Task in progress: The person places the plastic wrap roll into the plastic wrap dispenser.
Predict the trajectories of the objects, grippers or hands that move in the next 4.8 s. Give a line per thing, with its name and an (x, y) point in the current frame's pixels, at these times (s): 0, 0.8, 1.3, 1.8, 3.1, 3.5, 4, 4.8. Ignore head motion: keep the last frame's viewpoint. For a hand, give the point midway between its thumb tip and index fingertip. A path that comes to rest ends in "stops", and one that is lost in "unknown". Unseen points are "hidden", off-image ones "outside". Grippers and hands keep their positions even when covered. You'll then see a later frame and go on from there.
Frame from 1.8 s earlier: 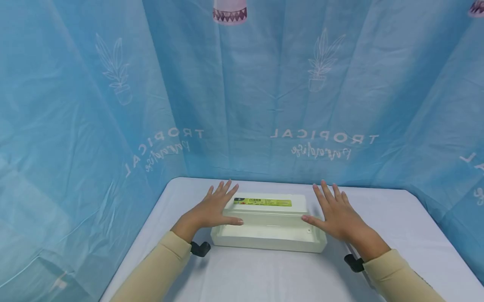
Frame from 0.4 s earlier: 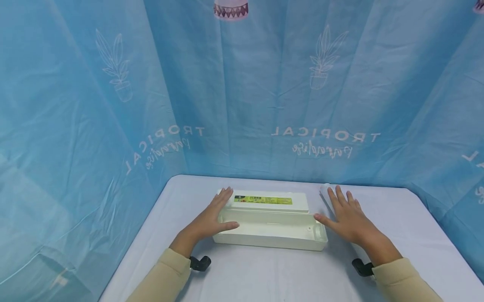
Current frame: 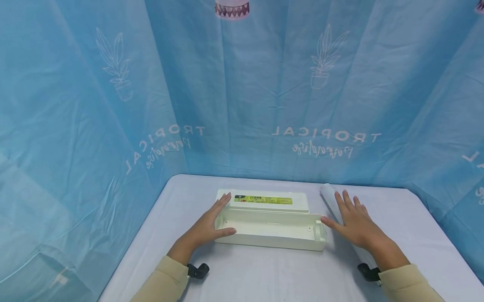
left hand: (229, 210) (224, 215) stops
right hand: (323, 204) (332, 212) unknown

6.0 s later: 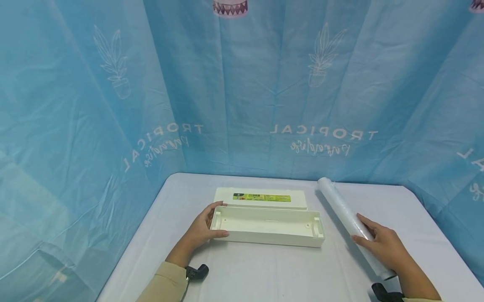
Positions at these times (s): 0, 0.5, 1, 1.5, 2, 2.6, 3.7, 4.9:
plastic wrap roll: (353, 226) (352, 223) (349, 220) (344, 216) (339, 212) (336, 209) (325, 209) (314, 212)
right hand: (347, 225) (346, 222) (342, 218) (339, 213) (333, 209) (331, 206) (320, 208) (309, 211)

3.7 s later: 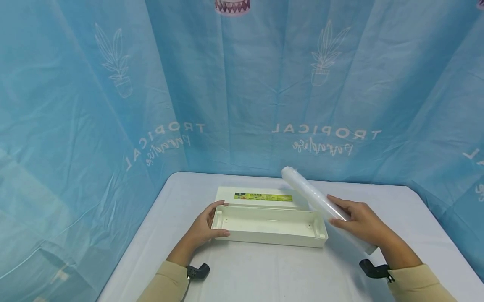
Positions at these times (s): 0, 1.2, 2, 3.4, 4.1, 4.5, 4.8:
plastic wrap roll: (327, 210) (316, 212) (308, 215) (298, 219) (293, 220) (290, 222) (286, 223)
right hand: (322, 208) (311, 212) (304, 214) (295, 218) (291, 220) (289, 222) (285, 223)

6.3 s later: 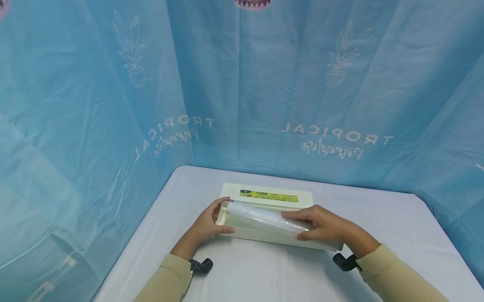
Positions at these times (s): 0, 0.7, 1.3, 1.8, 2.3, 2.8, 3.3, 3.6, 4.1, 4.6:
right hand: (283, 225) (276, 223) stops

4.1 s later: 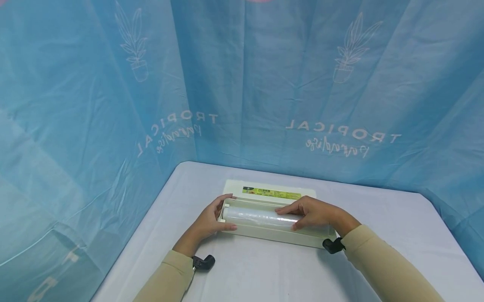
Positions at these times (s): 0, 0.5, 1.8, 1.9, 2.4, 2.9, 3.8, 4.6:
right hand: (279, 220) (279, 220) (281, 219) (281, 218) (283, 218) (289, 219) (300, 217) (309, 219)

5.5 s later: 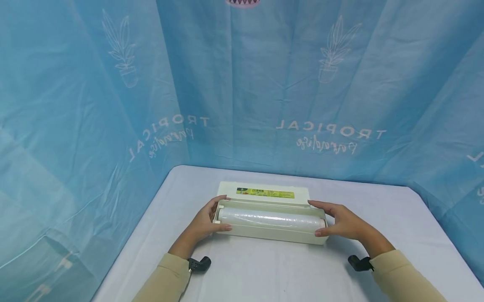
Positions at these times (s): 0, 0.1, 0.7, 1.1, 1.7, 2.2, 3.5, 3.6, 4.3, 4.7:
left hand: (224, 210) (224, 210) (224, 210) (224, 210) (224, 210) (224, 210) (217, 184) (216, 184) (226, 187) (229, 187)

